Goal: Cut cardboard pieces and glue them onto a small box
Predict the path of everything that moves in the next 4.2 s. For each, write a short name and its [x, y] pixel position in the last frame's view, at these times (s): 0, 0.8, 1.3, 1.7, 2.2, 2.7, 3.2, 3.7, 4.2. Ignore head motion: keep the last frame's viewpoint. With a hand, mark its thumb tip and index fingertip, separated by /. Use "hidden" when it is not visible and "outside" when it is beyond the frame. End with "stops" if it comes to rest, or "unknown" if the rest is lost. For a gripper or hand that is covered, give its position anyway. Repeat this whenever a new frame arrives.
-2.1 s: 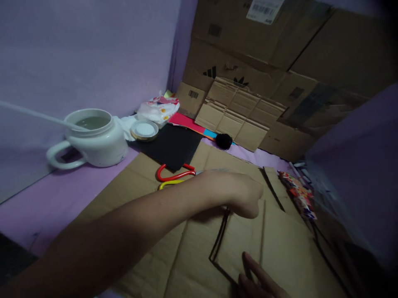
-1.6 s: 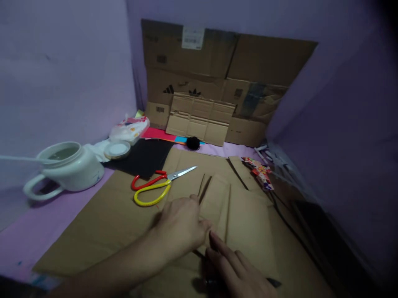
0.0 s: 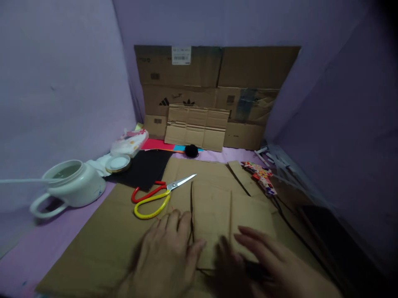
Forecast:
black pen: [254, 269] [219, 184] [222, 189] [220, 187] [218, 188] [223, 187] [227, 286] [236, 289] [240, 289]
narrow cardboard strip: [205, 225] [210, 223] [216, 224] [214, 223] [208, 240] [209, 238] [205, 237] [206, 234] [207, 234]
left hand: [198, 236]/[191, 219] [193, 256]/[199, 255] unknown
right hand: [244, 262]/[230, 239] [208, 187]/[212, 185] [213, 189]/[210, 185] [211, 188]/[208, 184] [211, 189]/[207, 186] [218, 191]/[219, 187] [211, 281]/[213, 268] [217, 276]/[214, 266] [219, 276]/[215, 265]

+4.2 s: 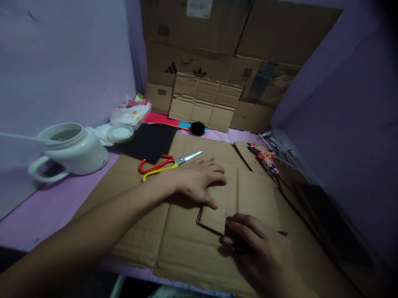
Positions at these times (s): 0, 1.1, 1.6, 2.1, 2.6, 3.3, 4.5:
black pen: [248, 243] [242, 239] [285, 167] [242, 176] [240, 179] [274, 168] [259, 169]
narrow cardboard strip: [216, 202] [217, 199] [219, 193] stops
left hand: [217, 210]/[226, 185] [225, 197]/[229, 176] [227, 195]/[231, 176] [228, 196]/[227, 174] [228, 194]/[229, 173] [221, 204]/[228, 175] [218, 199]/[226, 173]
right hand: [227, 235]/[225, 226] [224, 227]/[219, 220] [344, 148]/[283, 153] [235, 179]/[233, 176] [235, 180]/[229, 177] [271, 159]/[260, 161] [251, 164]/[244, 163]

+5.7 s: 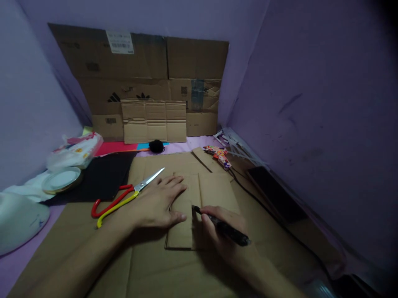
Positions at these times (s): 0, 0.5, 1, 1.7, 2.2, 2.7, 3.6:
black pen: [223, 226] [221, 274] [255, 209] [233, 175] [197, 150] [231, 132] hidden
narrow cardboard strip: [183, 209] [183, 209] [183, 209] [165, 188] [172, 159] [173, 165] [173, 165]
wide creased cardboard piece: [210, 203] [210, 203] [210, 203] [210, 203] [210, 203] [210, 203] [212, 215]
left hand: [184, 217]/[187, 188] [183, 217]/[187, 188] [176, 189]/[174, 173] [165, 182]/[162, 167] [170, 152]/[169, 148] [177, 166]/[178, 157] [179, 212]/[174, 210]
right hand: [204, 216]/[199, 214] [211, 270]/[201, 267] [232, 196]/[226, 186] [223, 168]/[219, 160] [202, 151]/[192, 148] [232, 140]/[231, 138] [238, 202]/[228, 186]

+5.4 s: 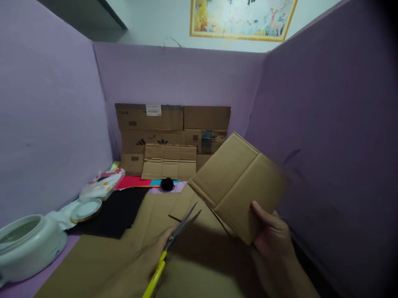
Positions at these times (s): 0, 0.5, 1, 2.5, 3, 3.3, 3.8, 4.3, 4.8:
red and yellow handled scissors: hidden [170, 249] hidden [170, 246] [170, 247] [170, 250] [172, 252] [173, 252] [177, 254]
wide creased cardboard piece: [239, 187] [231, 191] [231, 190] [230, 192] [229, 192] [228, 194] [227, 196] [225, 196] [220, 201]
right hand: [252, 201]/[252, 191] [240, 208]/[241, 193] [237, 211]/[239, 195] [235, 212]/[239, 196] [236, 212]/[239, 195] [236, 212]/[237, 198] [236, 212]/[235, 195] [236, 213]/[236, 194] [233, 216]/[229, 194]

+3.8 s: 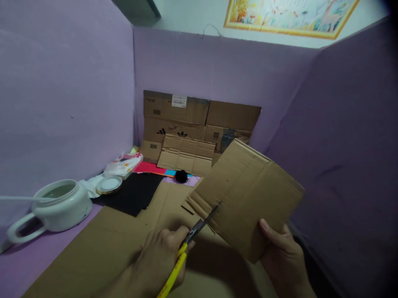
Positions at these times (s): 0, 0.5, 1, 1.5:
wide creased cardboard piece: [245, 199] [244, 199] [238, 202] [237, 202]
left hand: [187, 245]/[184, 250] [184, 245]/[183, 250] [187, 247]/[189, 244] [185, 249]/[190, 244]
right hand: [261, 217]/[258, 199] [262, 218]/[259, 198] [257, 220]/[251, 197] [257, 224]/[249, 201]

